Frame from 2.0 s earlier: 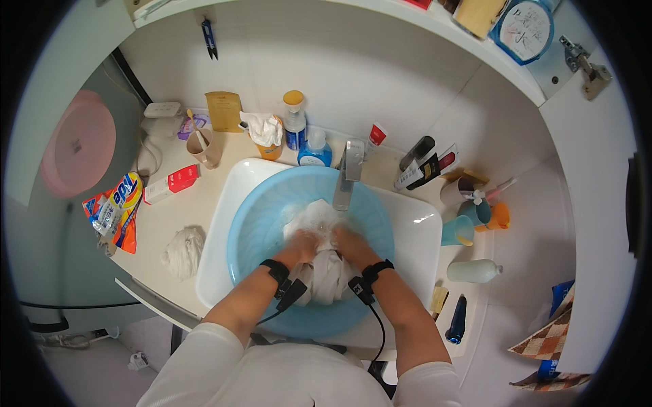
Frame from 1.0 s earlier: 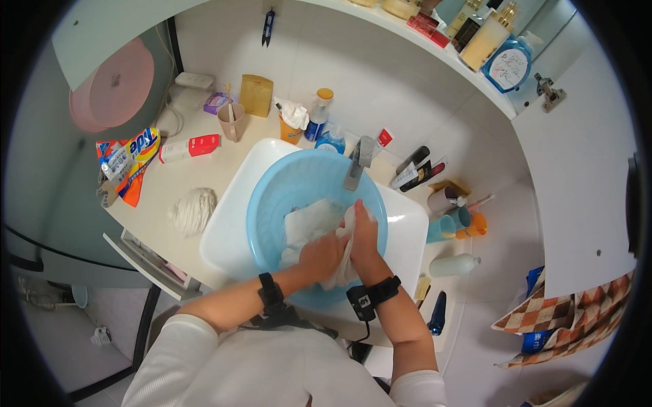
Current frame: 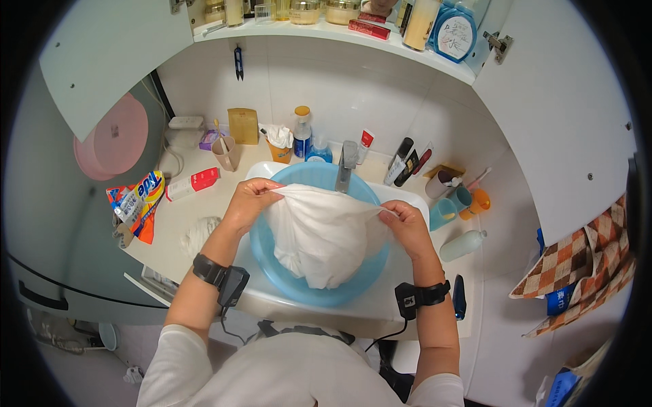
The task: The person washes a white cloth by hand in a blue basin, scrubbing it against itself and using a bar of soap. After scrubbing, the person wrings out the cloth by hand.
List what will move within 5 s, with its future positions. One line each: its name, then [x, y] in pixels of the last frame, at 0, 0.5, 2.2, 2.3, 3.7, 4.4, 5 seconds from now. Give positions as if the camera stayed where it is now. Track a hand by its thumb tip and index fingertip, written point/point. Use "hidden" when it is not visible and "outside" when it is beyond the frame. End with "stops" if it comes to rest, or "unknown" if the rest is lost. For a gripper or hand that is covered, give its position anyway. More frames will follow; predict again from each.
wet white cloth garment: [322, 232] [306, 244] [312, 255] [312, 255] [311, 220] [325, 233] [324, 234]
left hand: [280, 196]/[282, 186] [251, 229]/[256, 227] [271, 284]/[286, 271] [272, 285]/[287, 272] [246, 191]/[250, 192] [288, 214]/[283, 205] [316, 215]/[317, 210]
right hand: [381, 215]/[379, 211] [354, 280]/[345, 267] [345, 223]/[353, 216] [345, 223]/[354, 217] [420, 168]/[409, 166] [374, 181]/[373, 188] [301, 250]/[298, 233]

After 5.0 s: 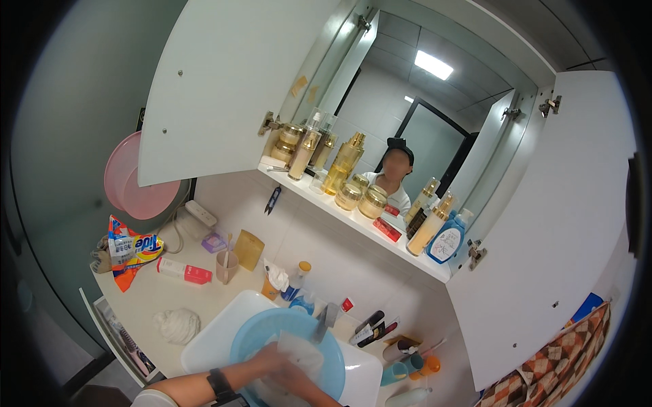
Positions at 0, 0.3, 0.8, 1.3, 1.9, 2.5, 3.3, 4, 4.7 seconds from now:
wet white cloth garment: [292, 368] [292, 368] [289, 371] [273, 362] [282, 370] [283, 356] [292, 364] [286, 372] [280, 376]
left hand: [290, 352]/[291, 348] [289, 354]/[288, 351] [290, 360]/[299, 358] [253, 329]/[256, 327] [262, 345]/[261, 342] [253, 310]/[257, 311] [270, 342]/[265, 331] [292, 347]/[297, 350] [290, 352]/[294, 357]
right hand: [270, 374]/[270, 361] [290, 372]/[287, 364] [299, 374]/[300, 363] [302, 371]/[302, 368] [312, 374]/[313, 369] [327, 369]/[326, 370] [330, 360]/[335, 356] [294, 355]/[295, 359] [288, 357]/[291, 364]

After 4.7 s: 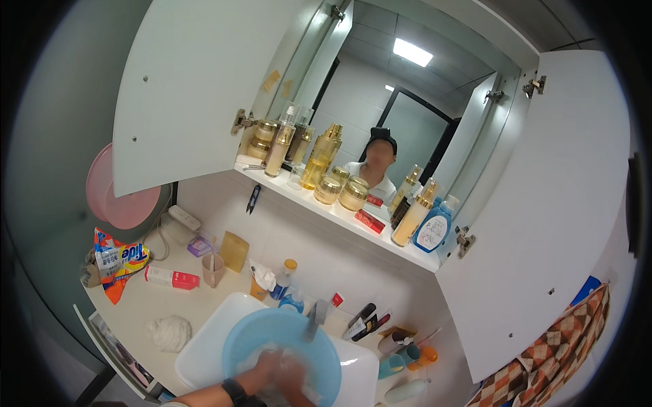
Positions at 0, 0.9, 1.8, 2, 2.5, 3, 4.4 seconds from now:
wet white cloth garment: [275, 376] [280, 371] [283, 363] [284, 362] [289, 362] [278, 379] [281, 381]
left hand: [283, 351]/[288, 356] [293, 357]/[294, 361] [281, 363]/[281, 351] [279, 364]/[280, 354] [283, 360]/[283, 351] [288, 350]/[286, 349] [272, 355]/[261, 344]
right hand: [280, 358]/[284, 365] [282, 360]/[290, 357] [285, 373]/[289, 365] [288, 365]/[294, 358] [297, 361]/[300, 359] [286, 355]/[292, 358] [302, 358]/[312, 361]

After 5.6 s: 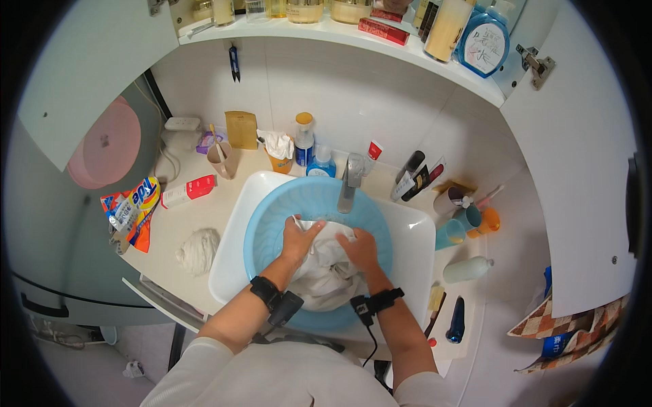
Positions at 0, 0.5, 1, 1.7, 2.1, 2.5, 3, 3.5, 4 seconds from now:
left hand: [311, 221]/[302, 221] [321, 235]/[325, 243] [317, 235]/[321, 239] [322, 242]/[299, 207] [311, 254]/[308, 237] [301, 250]/[296, 230] [316, 249]/[312, 247] [315, 250]/[313, 248] [315, 240]/[311, 234]
right hand: [338, 236]/[348, 239] [316, 245]/[321, 252] [320, 244]/[323, 252] [339, 246]/[355, 238] [333, 264]/[341, 260] [352, 246]/[359, 240] [360, 247]/[363, 238] [338, 252]/[346, 247] [344, 240]/[350, 235]

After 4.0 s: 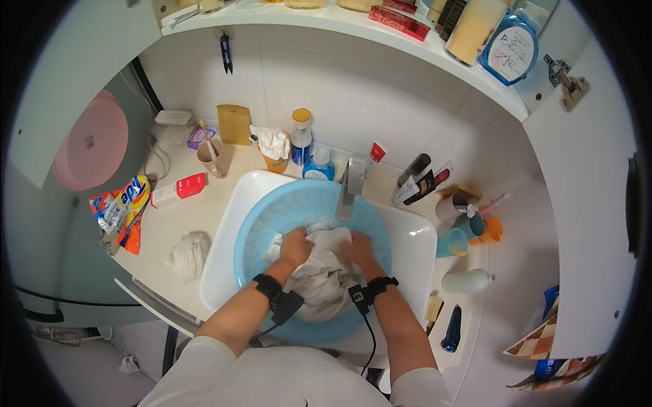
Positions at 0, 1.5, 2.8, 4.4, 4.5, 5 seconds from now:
wet white cloth garment: [323, 272] [316, 278] [321, 280] [339, 223] [338, 226] [325, 246]
left hand: [311, 244]/[306, 237] [317, 242]/[325, 248] [308, 252]/[306, 242] [338, 225]/[326, 196] [329, 220]/[327, 198] [315, 228]/[325, 217]
right hand: [340, 243]/[347, 238] [309, 252]/[315, 260] [333, 260]/[343, 252] [330, 211]/[329, 184] [319, 265]/[343, 209] [320, 278]/[331, 255]

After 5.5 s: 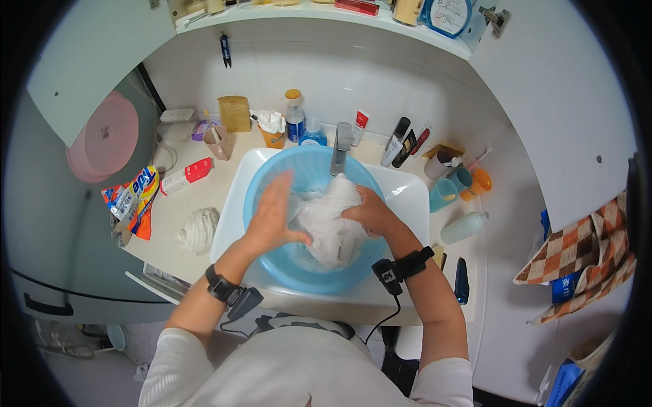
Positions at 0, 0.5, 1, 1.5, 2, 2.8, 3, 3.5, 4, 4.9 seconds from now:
wet white cloth garment: [329, 224] [317, 225] [310, 232] [316, 223] [317, 220] [317, 232] [317, 233] [319, 234] [309, 223] [320, 229]
left hand: [309, 235]/[286, 177] [299, 221]/[291, 198] [291, 244]/[312, 224] [304, 221]/[312, 201] [317, 200]/[323, 195] [311, 223]/[300, 200] [298, 241]/[314, 213] [301, 238]/[312, 221] [308, 196]/[322, 199] [304, 254]/[317, 214]
right hand: [341, 213]/[339, 192] [341, 213]/[350, 193] [328, 270]/[319, 232] [338, 212]/[334, 203] [312, 228]/[324, 197] [345, 218]/[352, 208] [333, 240]/[333, 217] [340, 231]/[334, 222] [312, 227]/[308, 205] [330, 258]/[325, 225]

